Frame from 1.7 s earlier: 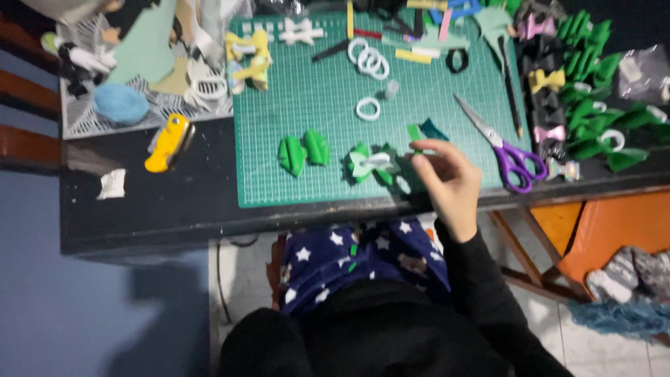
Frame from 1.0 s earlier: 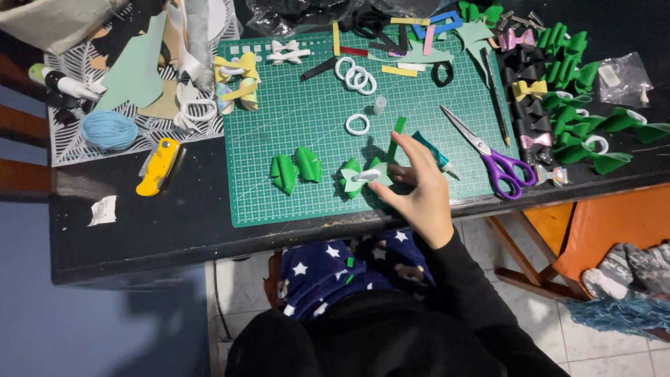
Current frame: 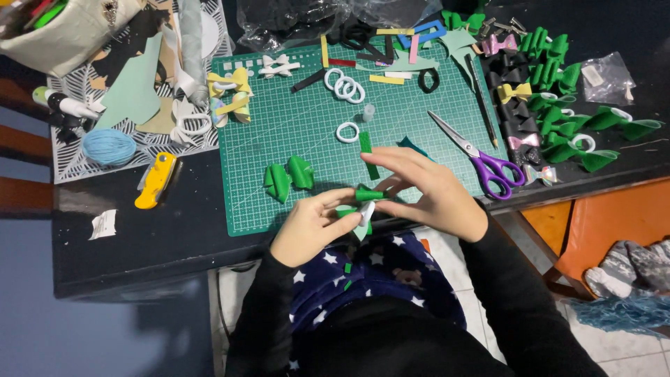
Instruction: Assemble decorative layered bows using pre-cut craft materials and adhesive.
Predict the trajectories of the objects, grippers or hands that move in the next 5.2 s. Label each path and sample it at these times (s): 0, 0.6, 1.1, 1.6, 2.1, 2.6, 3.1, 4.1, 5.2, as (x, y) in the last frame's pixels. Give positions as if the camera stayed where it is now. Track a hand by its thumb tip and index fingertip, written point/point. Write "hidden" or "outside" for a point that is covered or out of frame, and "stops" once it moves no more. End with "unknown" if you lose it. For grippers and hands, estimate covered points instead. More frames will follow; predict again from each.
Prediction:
green layered bow with white hair tie: (362, 210) (357, 198) (368, 182) (374, 182) (376, 182) (375, 182) (375, 180) (373, 180) (360, 187)
narrow green strip: (368, 155) (411, 145) (404, 178) (403, 184) (405, 185) (405, 185) (404, 182) (398, 178) (383, 181)
left hand: (355, 216)/(357, 190) (359, 201)/(361, 197) (364, 191)/(373, 181) (364, 191)/(374, 181) (368, 192)/(377, 181) (374, 192)/(378, 178) (371, 189)/(368, 170) (370, 186)/(369, 170) (357, 194)/(357, 179)
right hand: (378, 209)/(366, 156) (413, 170)/(413, 162) (417, 182)/(421, 171) (389, 188)/(406, 171) (390, 187)/(411, 174) (388, 189)/(410, 177) (388, 186)/(408, 172) (385, 183)/(407, 164) (374, 193)/(385, 174)

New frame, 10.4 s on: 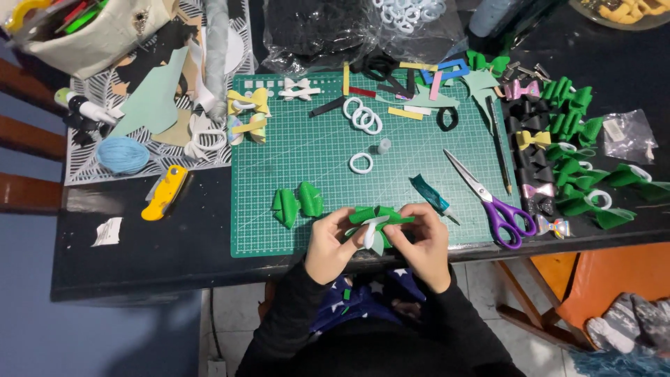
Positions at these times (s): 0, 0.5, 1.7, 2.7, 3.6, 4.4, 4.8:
right hand: (388, 229)/(400, 215) (387, 229)/(400, 215) (403, 230)/(424, 209) (395, 224)/(417, 204) stops

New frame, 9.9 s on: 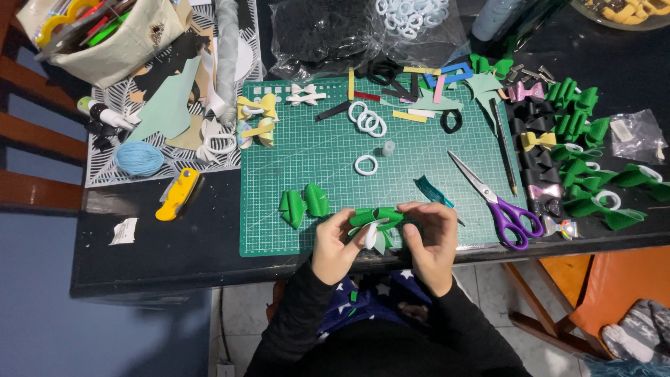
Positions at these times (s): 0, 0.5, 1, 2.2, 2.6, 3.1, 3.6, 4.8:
green layered bow with white hair tie: (375, 226) (375, 226) (376, 225) (382, 207) (380, 206) (384, 210) (385, 221) (409, 239)
left hand: (373, 229)/(370, 223) (373, 231)/(373, 221) (374, 230)/(373, 221) (376, 213)/(375, 196) (375, 212)/(374, 196) (379, 217)/(380, 204) (382, 227)/(384, 209) (388, 236)/(389, 225)
right hand: (405, 227)/(422, 208) (434, 248)/(430, 216) (449, 252)/(430, 219) (411, 221)/(433, 200) (406, 208)/(414, 172) (395, 212)/(400, 187) (397, 224)/(388, 191) (411, 232)/(408, 222)

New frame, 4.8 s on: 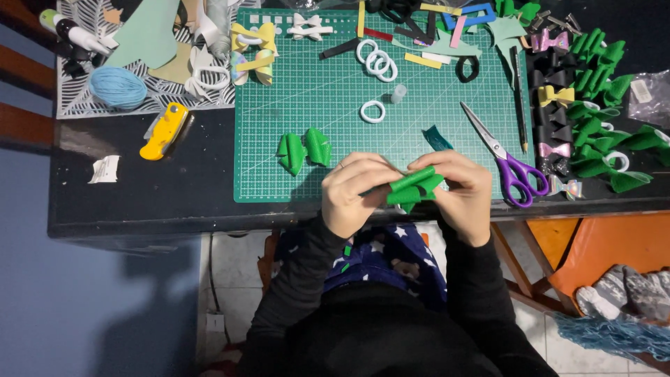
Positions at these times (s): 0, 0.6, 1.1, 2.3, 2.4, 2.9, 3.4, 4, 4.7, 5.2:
green layered bow with white hair tie: (415, 187) (425, 212) (426, 223) (424, 220) (425, 222) (420, 184) (421, 168) (421, 160) (425, 150) (430, 140)
left hand: (393, 183)/(396, 170) (402, 208)/(414, 199) (404, 220)/(404, 216) (408, 221)/(417, 226) (406, 226)/(417, 227) (401, 189)/(398, 174) (406, 179)/(398, 172) (406, 174)/(402, 169) (416, 176)/(415, 160) (439, 190)/(424, 149)
right hand: (416, 181)/(415, 169) (420, 200)/(422, 191) (426, 213)/(422, 205) (434, 214)/(436, 212) (436, 214)/(438, 210) (424, 193)/(432, 164) (420, 176)/(433, 141) (416, 165)/(440, 137) (422, 156)/(449, 141) (423, 162)/(456, 128)

